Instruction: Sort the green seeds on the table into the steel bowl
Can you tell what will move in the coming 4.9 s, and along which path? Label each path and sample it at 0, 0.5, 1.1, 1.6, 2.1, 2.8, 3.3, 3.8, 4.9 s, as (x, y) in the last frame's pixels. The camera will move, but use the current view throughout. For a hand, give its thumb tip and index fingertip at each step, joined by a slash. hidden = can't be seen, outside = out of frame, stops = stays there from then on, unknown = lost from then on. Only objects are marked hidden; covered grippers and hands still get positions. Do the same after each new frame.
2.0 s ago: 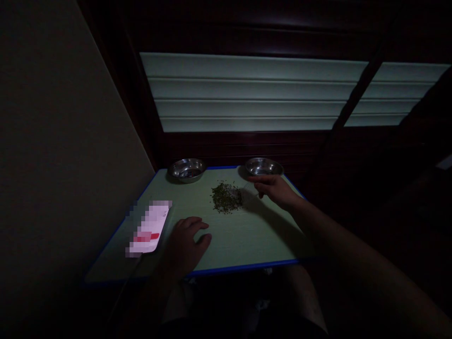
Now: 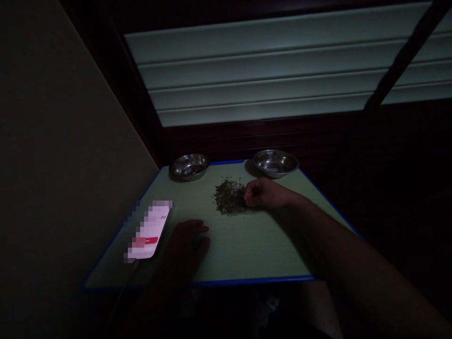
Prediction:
steel bowl: (275, 163) (275, 163) (275, 163) (275, 163) (271, 164) (235, 157) (210, 221) (224, 265) outside
clear plastic scraper: (240, 202) (238, 215) (254, 200) (267, 194) (265, 196) (262, 196) (250, 196) (238, 196) (243, 208)
left hand: (205, 238)/(207, 231) (204, 238)/(206, 231) (219, 201)/(224, 204) (262, 165)/(258, 160) (260, 167)/(254, 164) (218, 158)/(214, 158) (186, 240)/(186, 222) (190, 249)/(194, 226) outside
right hand: (246, 206)/(248, 201) (247, 215)/(248, 209) (259, 202)/(262, 196) (274, 193)/(277, 189) (272, 195)/(273, 192) (270, 196)/(271, 192) (249, 201)/(253, 200) (242, 200)/(246, 201) (251, 208)/(250, 207)

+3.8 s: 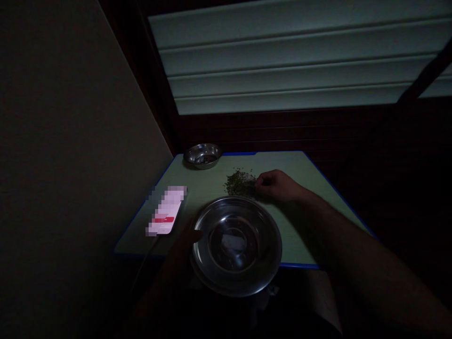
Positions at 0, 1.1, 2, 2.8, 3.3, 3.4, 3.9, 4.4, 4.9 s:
steel bowl: (236, 246) outside (253, 336) (252, 328) (253, 328) (252, 330) (252, 326) (250, 324) (248, 323)
clear plastic scraper: (250, 186) (254, 197) (253, 200) (254, 203) (252, 205) (253, 203) (252, 217) (252, 203) (250, 205)
left hand: (205, 229)/(207, 210) (212, 330)/(219, 310) (215, 320)/(220, 300) (215, 317)/(217, 290) stops
right hand: (254, 190)/(257, 191) (263, 198)/(261, 197) (264, 202)/(262, 202) (265, 203)/(264, 205) (264, 204)/(263, 207) (265, 203)/(264, 205) (262, 216)/(266, 217) (264, 205)/(264, 207) (261, 205)/(261, 207)

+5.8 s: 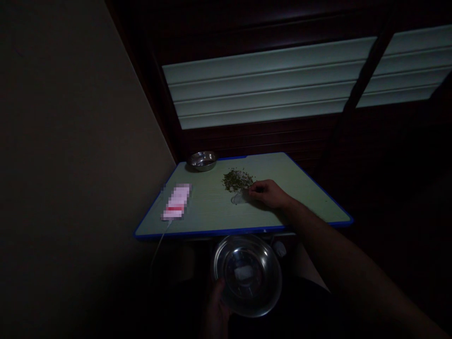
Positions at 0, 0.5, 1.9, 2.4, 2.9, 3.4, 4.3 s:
steel bowl: (248, 275) (247, 269) stops
clear plastic scraper: (241, 197) (241, 208) (243, 213) (247, 218) (247, 217) (251, 179) (248, 187)
left hand: (220, 274)/(224, 267) (223, 268)/(218, 255) (225, 270)/(218, 253) (225, 270)/(218, 251) (225, 269)/(218, 251) (225, 270)/(218, 253) (226, 273)/(218, 254)
right hand: (248, 194)/(251, 196) (246, 206)/(250, 204) (252, 212)/(256, 209) (254, 217)/(259, 215) (256, 213)/(261, 212) (259, 178)/(260, 181) (258, 187)/(256, 188)

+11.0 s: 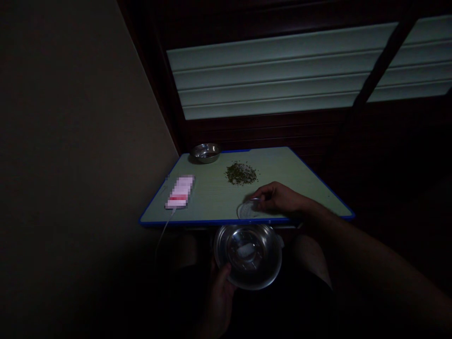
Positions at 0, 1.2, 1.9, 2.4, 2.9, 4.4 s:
clear plastic scraper: (249, 209) (255, 178) (254, 178) (254, 178) (252, 184) (246, 208)
right hand: (256, 210)/(249, 203) (265, 178)/(261, 177) (264, 178)/(261, 179) (264, 179)/(261, 179) (260, 180)/(259, 183) (252, 209)/(257, 209)

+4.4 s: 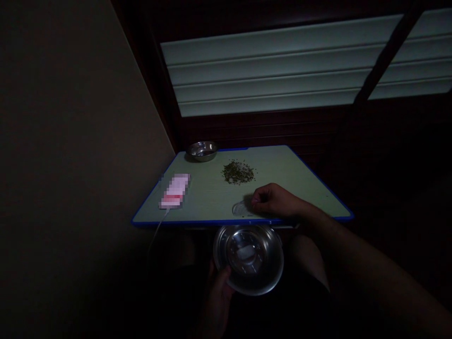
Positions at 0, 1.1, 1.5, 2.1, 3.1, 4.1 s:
clear plastic scraper: (244, 208) (246, 177) (246, 180) (248, 178) (245, 179) (244, 182)
right hand: (251, 209)/(256, 208) (255, 174)/(254, 176) (253, 179)/(252, 181) (256, 178)/(254, 179) (254, 179)/(252, 180) (253, 182)/(250, 183)

